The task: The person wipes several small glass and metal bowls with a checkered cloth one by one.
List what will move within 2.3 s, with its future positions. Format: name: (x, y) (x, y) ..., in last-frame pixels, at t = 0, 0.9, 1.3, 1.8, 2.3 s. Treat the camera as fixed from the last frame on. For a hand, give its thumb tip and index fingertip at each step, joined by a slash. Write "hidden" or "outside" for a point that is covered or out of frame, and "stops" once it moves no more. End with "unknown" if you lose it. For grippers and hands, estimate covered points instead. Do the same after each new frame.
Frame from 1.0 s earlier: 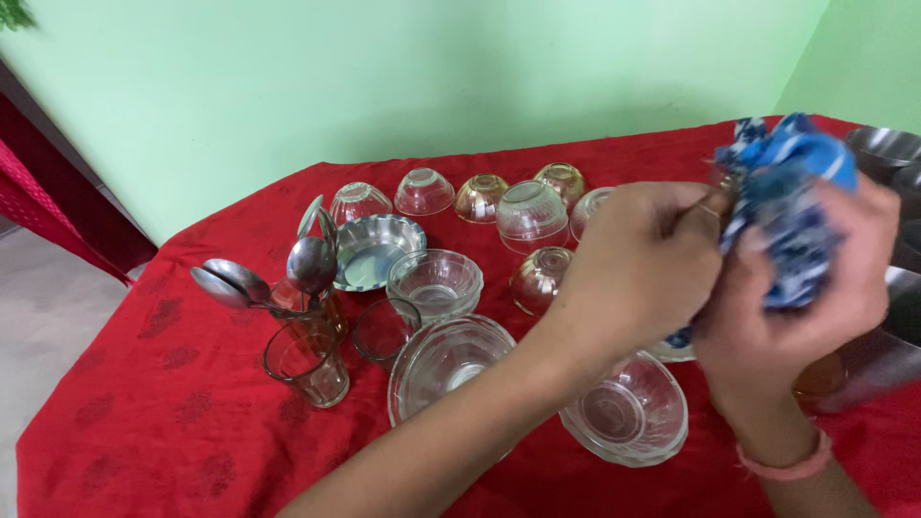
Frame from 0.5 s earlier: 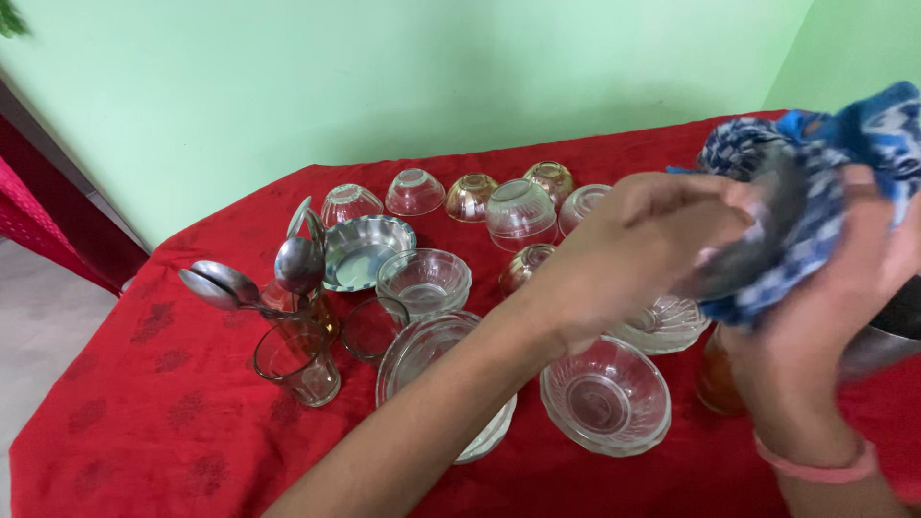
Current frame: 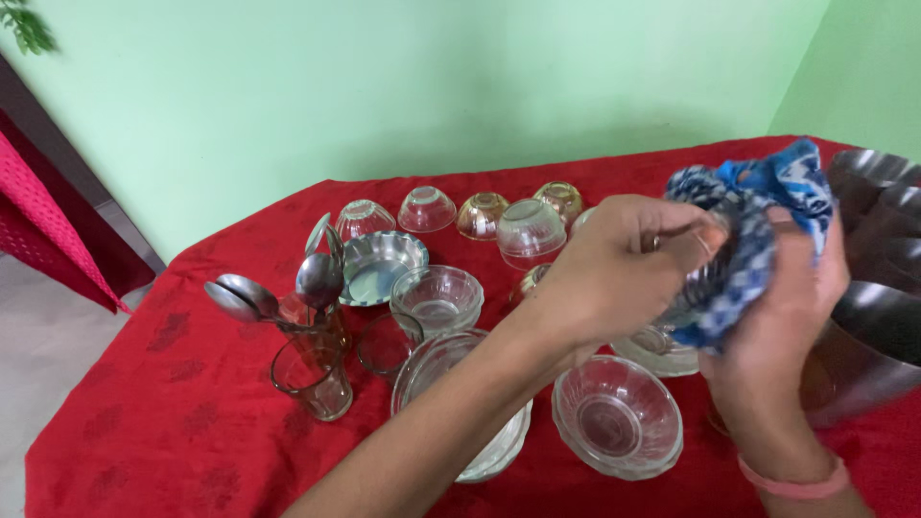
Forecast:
blue checkered cloth: (751, 230) (714, 225) (742, 227) (776, 246) (762, 287)
small ribbed glass bowl: (698, 266) (649, 275) (665, 289) (674, 292) (676, 242)
left hand: (714, 239)/(733, 248) (650, 210)/(689, 223) (681, 218)/(716, 246) (706, 200)/(723, 232) (736, 224)/(630, 226)
right hand: (782, 217)/(766, 203) (672, 267)/(702, 205) (748, 213)/(736, 212) (798, 195)/(762, 206) (792, 261)/(798, 241)

